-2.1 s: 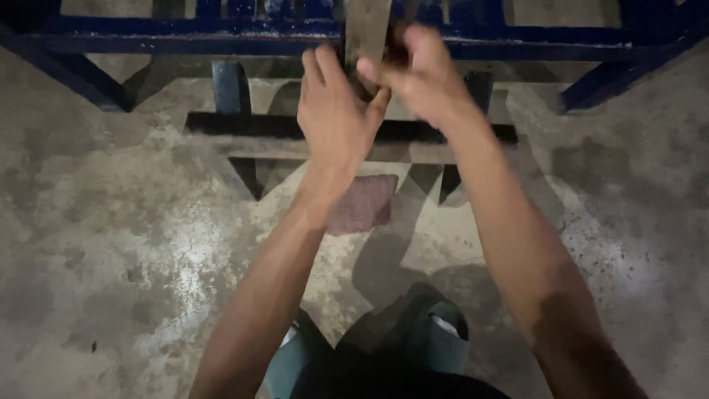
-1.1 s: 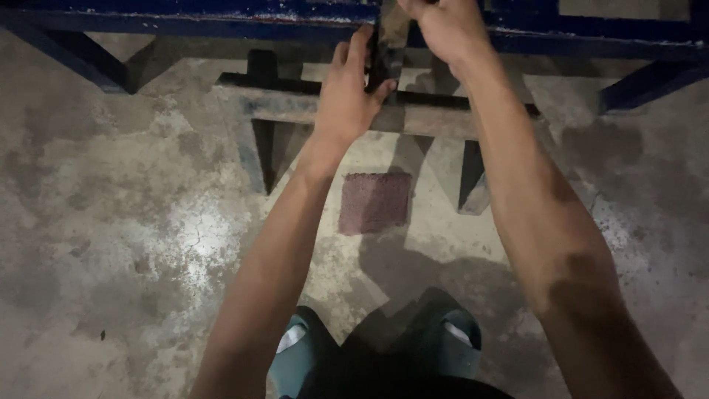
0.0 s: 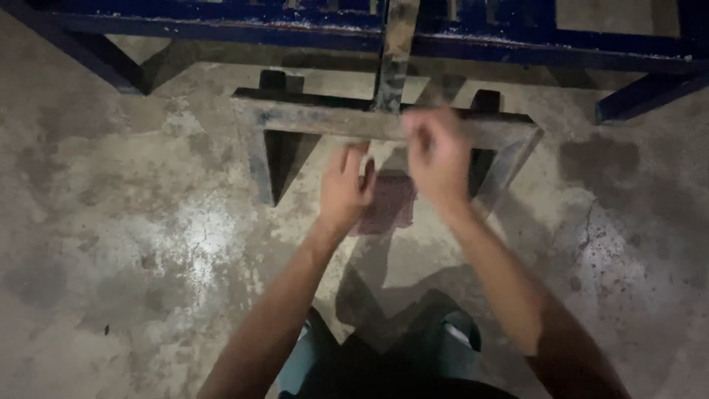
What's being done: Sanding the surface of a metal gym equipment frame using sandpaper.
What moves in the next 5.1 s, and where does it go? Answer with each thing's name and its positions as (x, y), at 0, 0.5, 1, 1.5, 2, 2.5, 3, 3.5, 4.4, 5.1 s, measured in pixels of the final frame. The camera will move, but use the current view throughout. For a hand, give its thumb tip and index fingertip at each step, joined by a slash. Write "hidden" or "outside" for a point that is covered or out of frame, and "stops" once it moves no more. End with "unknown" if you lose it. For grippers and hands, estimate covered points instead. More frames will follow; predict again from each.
maroon sanding pad: (387, 204) (385, 205) (389, 174) (389, 133) (391, 127) (388, 102) (395, 55) (397, 32) outside (402, 19)
left hand: (369, 165)/(365, 137) (368, 207)/(356, 192) (363, 170)/(355, 161) (378, 171)/(376, 127) (374, 168)/(377, 128) (381, 153)/(380, 107) (384, 113)/(387, 63) (390, 102)/(392, 46) (398, 47)/outside (397, 95)/(400, 29)
right hand: (411, 127)/(409, 122) (394, 206)/(414, 187) (405, 175)/(422, 159) (385, 178)/(395, 132) (379, 177)/(384, 137) (391, 145)/(388, 107) (394, 111)/(395, 60) (399, 95)/(398, 42) (408, 42)/outside (408, 82)/(405, 29)

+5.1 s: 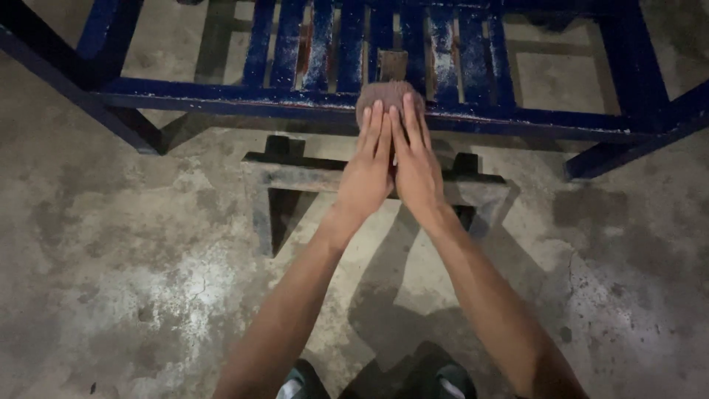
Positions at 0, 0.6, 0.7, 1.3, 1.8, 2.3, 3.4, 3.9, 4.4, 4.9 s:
maroon sanding pad: (390, 102) (386, 94) (386, 87) (385, 165) (384, 180) (377, 176) (378, 185) (381, 192) (373, 203) (386, 202)
left hand: (387, 159)/(388, 109) (388, 160)/(387, 108) (385, 153)/(387, 98) (372, 208)/(378, 177) (372, 232)/(371, 196) (368, 228)/(362, 189) (369, 213)/(361, 183) (364, 203)/(360, 191) (358, 193)/(348, 188) (363, 205)/(351, 178)
right hand: (396, 148)/(393, 108) (396, 141)/(392, 101) (394, 137)/(393, 93) (401, 207)/(384, 174) (387, 226)/(378, 196) (378, 217)/(368, 187) (381, 200)/(408, 169) (393, 204)/(403, 193) (396, 206)/(405, 206) (405, 197)/(415, 181)

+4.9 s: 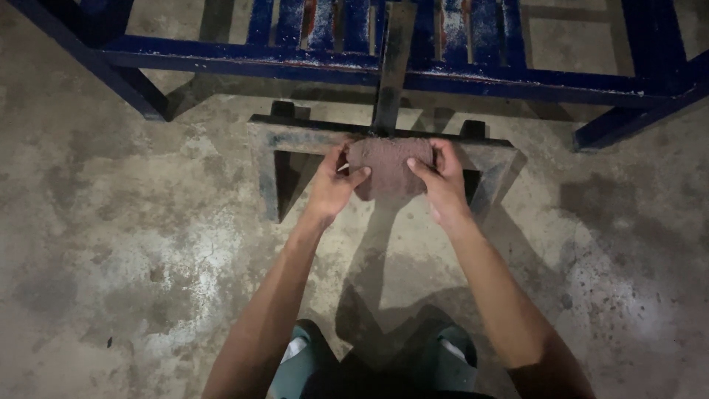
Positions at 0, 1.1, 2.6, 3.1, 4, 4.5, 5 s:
maroon sanding pad: (391, 166) (389, 147) (369, 150) (342, 148) (279, 137) (253, 139) (260, 135)
left hand: (368, 169)/(357, 143) (366, 151)/(355, 141) (352, 181)/(359, 150) (332, 179)/(330, 149) (284, 164)/(274, 138) (260, 165)/(243, 137) (267, 164)/(260, 139)
right hand: (410, 161)/(420, 146) (407, 147)/(419, 128) (380, 181)/(366, 158) (358, 179)/(338, 155) (302, 164)/(276, 142) (290, 168)/(245, 146) (291, 169)/(256, 145)

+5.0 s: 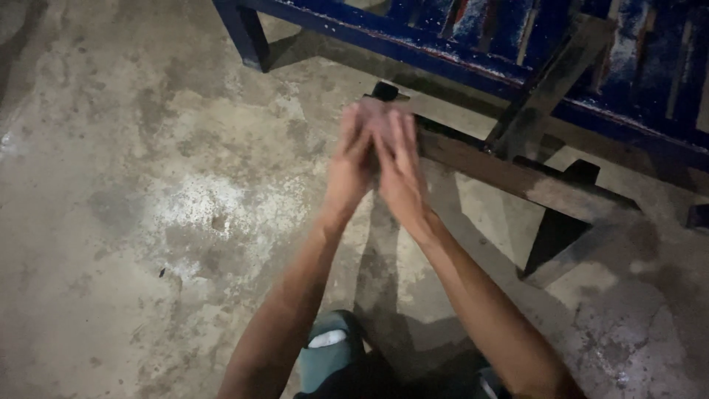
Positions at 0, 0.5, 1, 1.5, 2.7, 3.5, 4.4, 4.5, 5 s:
maroon sanding pad: (379, 120) (377, 132) (363, 147) (352, 164) (348, 197) (445, 134) (571, 194) (561, 190) (598, 209)
left hand: (376, 151)/(380, 125) (368, 167)/(371, 141) (354, 170)/(352, 147) (345, 189)/(346, 167) (331, 214)/(334, 193) (427, 156)/(434, 135) (528, 215)/(569, 194) (533, 216)/(561, 195) (549, 231)/(589, 213)
right hand: (394, 163)/(372, 129) (394, 170)/(372, 140) (372, 178)/(356, 150) (365, 192)/(350, 166) (362, 224)/(342, 204) (446, 161)/(437, 141) (547, 214)/(570, 197) (538, 207)/(558, 191) (578, 226)/(598, 210)

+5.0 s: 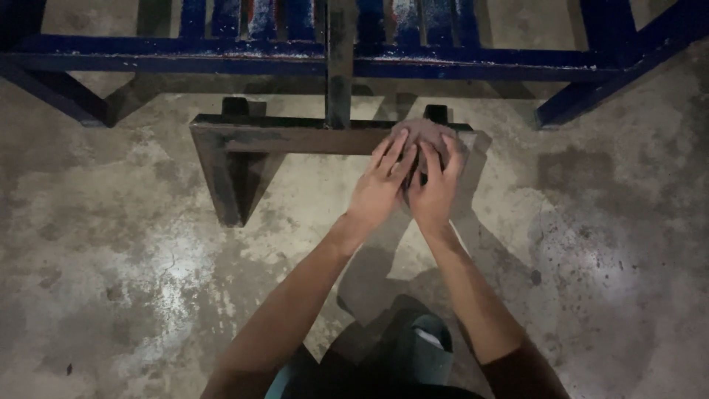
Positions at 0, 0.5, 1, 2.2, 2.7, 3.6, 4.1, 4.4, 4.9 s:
maroon sanding pad: (423, 142) (423, 141) (439, 147) (462, 155) (466, 156) (451, 198) (448, 212) (448, 204) (447, 214)
left hand: (399, 176)/(415, 149) (402, 172)/(409, 136) (409, 192)/(430, 154) (426, 199)/(450, 164) (432, 205)/(454, 164) (423, 238)/(444, 202) (419, 248)/(441, 214) (416, 243)/(438, 206) (417, 250)/(434, 220)
right hand: (417, 163)/(422, 143) (403, 169)/(417, 138) (436, 170)/(444, 146) (469, 178)/(465, 150) (464, 171)/(467, 149) (452, 221)/(452, 198) (446, 232)/(447, 211) (447, 225)/(449, 205) (445, 235)/(447, 215)

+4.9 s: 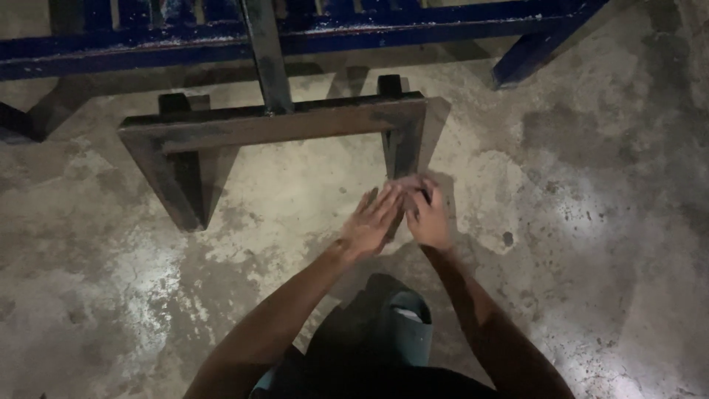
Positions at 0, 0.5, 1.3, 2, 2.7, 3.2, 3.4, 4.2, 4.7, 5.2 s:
maroon sanding pad: (409, 188) (420, 110) (395, 93) (351, 93) (315, 101) (251, 115) (253, 123) (149, 118) (173, 111) (144, 186)
left hand: (383, 228)/(396, 195) (408, 176)/(416, 125) (381, 131)/(382, 87) (349, 135)/(339, 89) (306, 143)/(301, 111) (262, 152)/(245, 135) (265, 165)/(246, 131) (167, 141)/(136, 108) (182, 138)/(166, 104) (155, 208)/(131, 191)
right hand: (410, 209)/(409, 189) (421, 132)/(423, 111) (389, 109)/(393, 91) (348, 116)/(349, 93) (315, 137)/(305, 108) (273, 150)/(257, 122) (276, 168)/(255, 132) (180, 137)/(150, 108) (199, 135)/(175, 104) (179, 212)/(145, 198)

